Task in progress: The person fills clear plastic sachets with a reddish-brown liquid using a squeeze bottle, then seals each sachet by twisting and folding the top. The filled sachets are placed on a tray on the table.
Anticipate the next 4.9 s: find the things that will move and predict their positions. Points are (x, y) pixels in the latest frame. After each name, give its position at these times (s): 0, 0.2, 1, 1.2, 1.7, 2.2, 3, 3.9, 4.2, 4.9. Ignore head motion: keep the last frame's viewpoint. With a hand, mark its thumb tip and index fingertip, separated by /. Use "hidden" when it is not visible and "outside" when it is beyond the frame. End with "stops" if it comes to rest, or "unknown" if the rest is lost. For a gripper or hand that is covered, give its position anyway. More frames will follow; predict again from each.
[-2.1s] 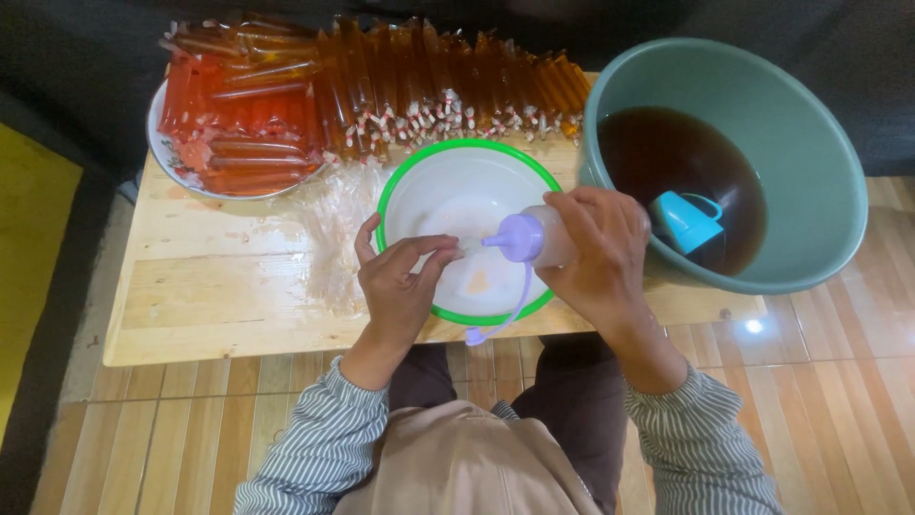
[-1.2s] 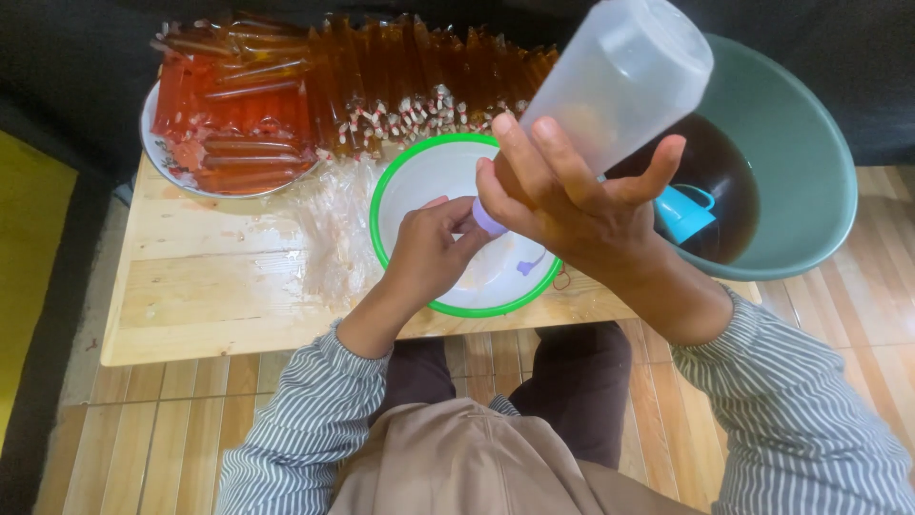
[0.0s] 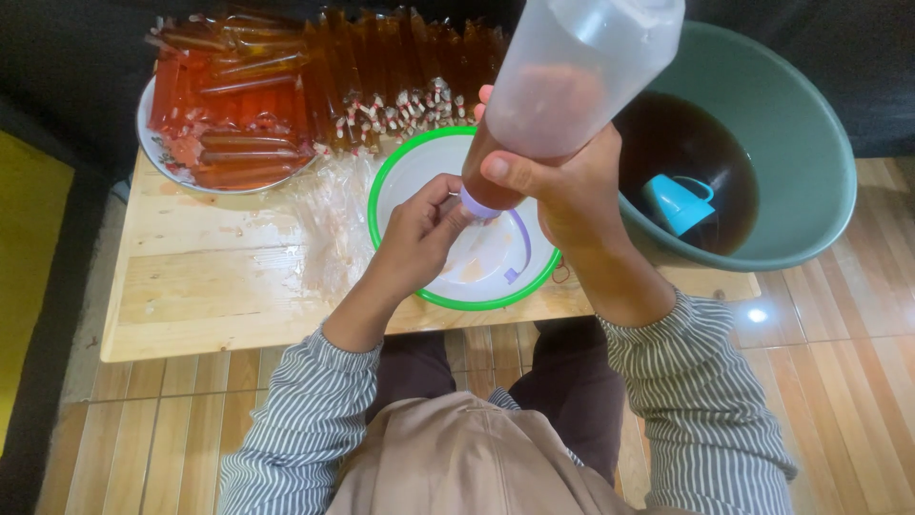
squeeze bottle with purple nozzle: (562, 86) (558, 83) (523, 94) (514, 95) (514, 101) (528, 97) (517, 95) (432, 82) (455, 93) (540, 105)
clear plastic sachet: (469, 257) (461, 262) (467, 264) (467, 265) (472, 272) (466, 256) hidden (447, 247) (467, 260) (455, 279)
left hand: (477, 202)/(480, 204) (492, 229)/(493, 194) (493, 226)/(495, 225) (494, 228)/(496, 216) (493, 232)/(498, 230) (490, 220)/(494, 216) (469, 211)/(486, 211) (470, 180)/(465, 171) (476, 217)/(472, 201) (508, 234)/(506, 233)
right hand: (487, 159)/(513, 84) (491, 143)/(515, 76) (460, 172)/(495, 104) (464, 177)/(489, 89) (488, 192)/(498, 69) (477, 183)/(522, 99) (456, 180)/(517, 92) (437, 253)/(444, 250) (472, 258)/(474, 158) (495, 165)/(513, 116)

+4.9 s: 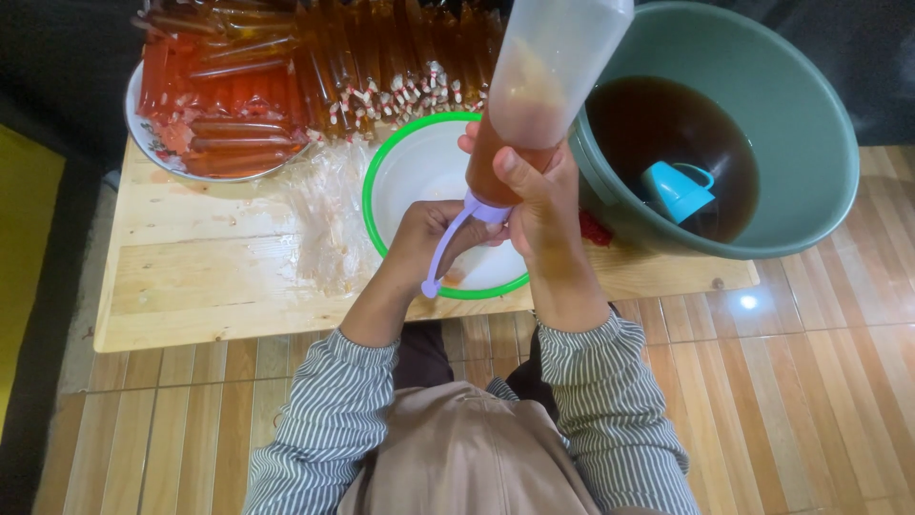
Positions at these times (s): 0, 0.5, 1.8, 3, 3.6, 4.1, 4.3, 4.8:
squeeze bottle with purple nozzle: (543, 89) (569, 94) (524, 104) (492, 115) (514, 116) (510, 115) (508, 114) (497, 121)
left hand: (510, 223)/(508, 221) (494, 218)/(490, 206) (478, 230)/(477, 227) (463, 228)/(457, 230) (472, 232)/(470, 225) (475, 231)/(475, 221) (468, 231)/(470, 224) (475, 230)/(476, 231)
right hand: (497, 152)/(515, 101) (503, 131)/(550, 94) (431, 200)/(485, 112) (414, 211)/(467, 133) (426, 208)/(478, 126) (431, 212)/(489, 122) (448, 220)/(506, 105) (439, 223)/(485, 154)

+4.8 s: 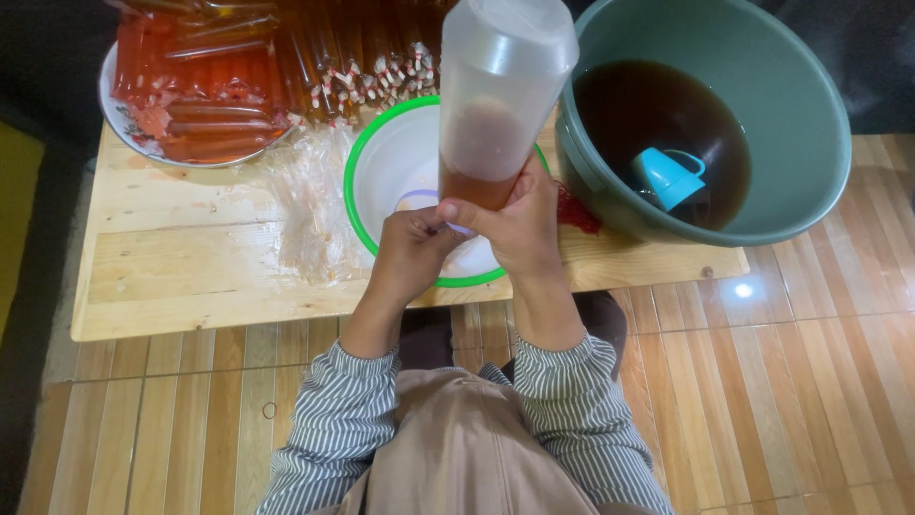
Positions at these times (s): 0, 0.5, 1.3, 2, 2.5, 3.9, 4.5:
squeeze bottle with purple nozzle: (496, 107) (493, 109) (508, 117) (442, 110) (417, 101) (500, 103) (502, 105)
clear plastic sachet: (452, 257) (450, 259) (451, 255) (449, 252) (440, 243) (450, 253) (447, 258)
left hand: (473, 220)/(474, 221) (462, 220)/(468, 225) (454, 221)/(462, 228) (450, 218)/(450, 216) (455, 209)/(454, 205) (468, 217)/(468, 216) (466, 220)/(460, 222)
right hand: (436, 213)/(484, 142) (426, 221)/(481, 130) (424, 224)/(471, 151) (510, 176)/(525, 120) (482, 204)/(505, 140) (433, 205)/(491, 131) (431, 208)/(485, 133)

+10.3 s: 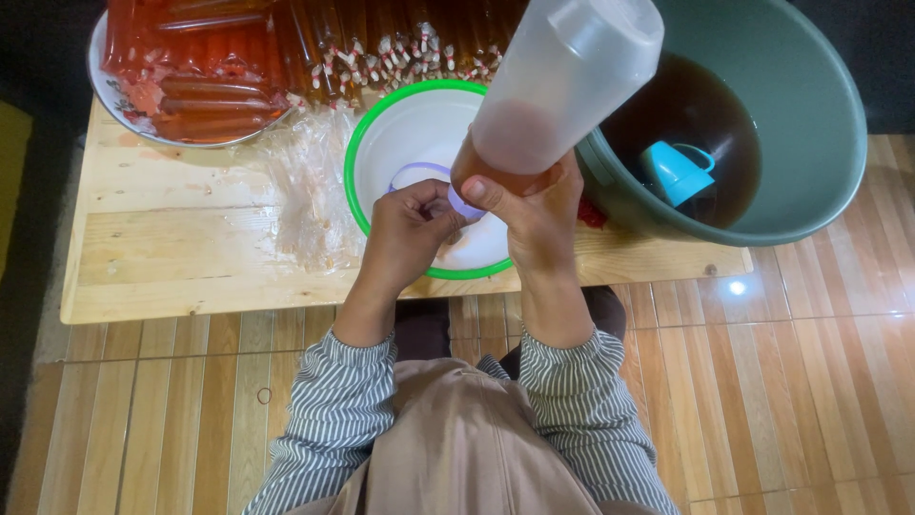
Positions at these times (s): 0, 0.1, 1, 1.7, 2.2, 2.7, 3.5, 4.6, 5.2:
squeeze bottle with purple nozzle: hidden hidden (479, 174) (508, 155) stops
clear plastic sachet: (453, 236) (454, 237) (420, 232) (415, 216) (438, 196) (454, 224) (446, 221) (498, 291) (475, 294)
red rubber band: hidden hidden hidden hidden hidden hidden (574, 212) hidden (504, 255)
left hand: (477, 215)/(468, 204) (476, 214)/(467, 202) (430, 179)/(441, 179) (421, 154)/(429, 157) (441, 164)/(443, 164) (446, 188)/(467, 179) (461, 201)/(467, 214) (519, 288)/(518, 286) (494, 294)/(494, 293)
right hand: (461, 180)/(518, 114) (460, 179)/(517, 111) (497, 151)/(428, 158) (516, 160)/(448, 159) (433, 177)/(432, 185) (451, 178)/(447, 179) (578, 220)/(575, 208) (521, 262)/(532, 253) (563, 259)/(555, 244)

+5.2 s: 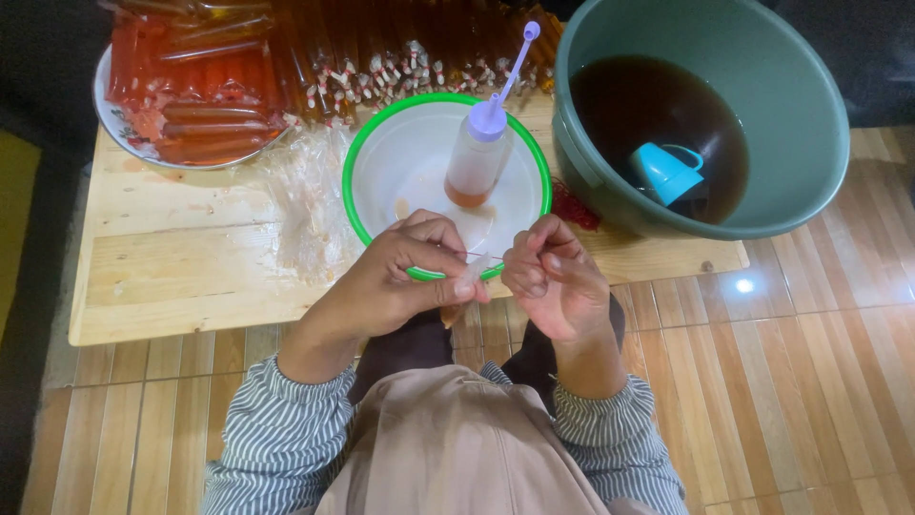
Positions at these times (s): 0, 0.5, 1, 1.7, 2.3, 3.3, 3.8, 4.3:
clear plastic sachet: (460, 295) (465, 269) (524, 311) (523, 340) (450, 362) (505, 261) (460, 220) (450, 249)
red rubber band: (488, 256) (499, 256) hidden hidden hidden hidden hidden (440, 242)
left hand: (478, 293)/(478, 293) (485, 239)/(481, 242) (518, 342)/(516, 350) (501, 311)/(498, 332) (479, 321)/(477, 349) (497, 260)/(494, 269) (467, 224)/(431, 162) (409, 238)/(395, 187)
right hand: (545, 258)/(537, 244) (529, 282)/(522, 275) (440, 278)/(440, 261) (460, 330)/(481, 277) (468, 266)/(477, 245) (499, 194)/(507, 170) (438, 259)/(449, 229) (468, 227)/(487, 219)

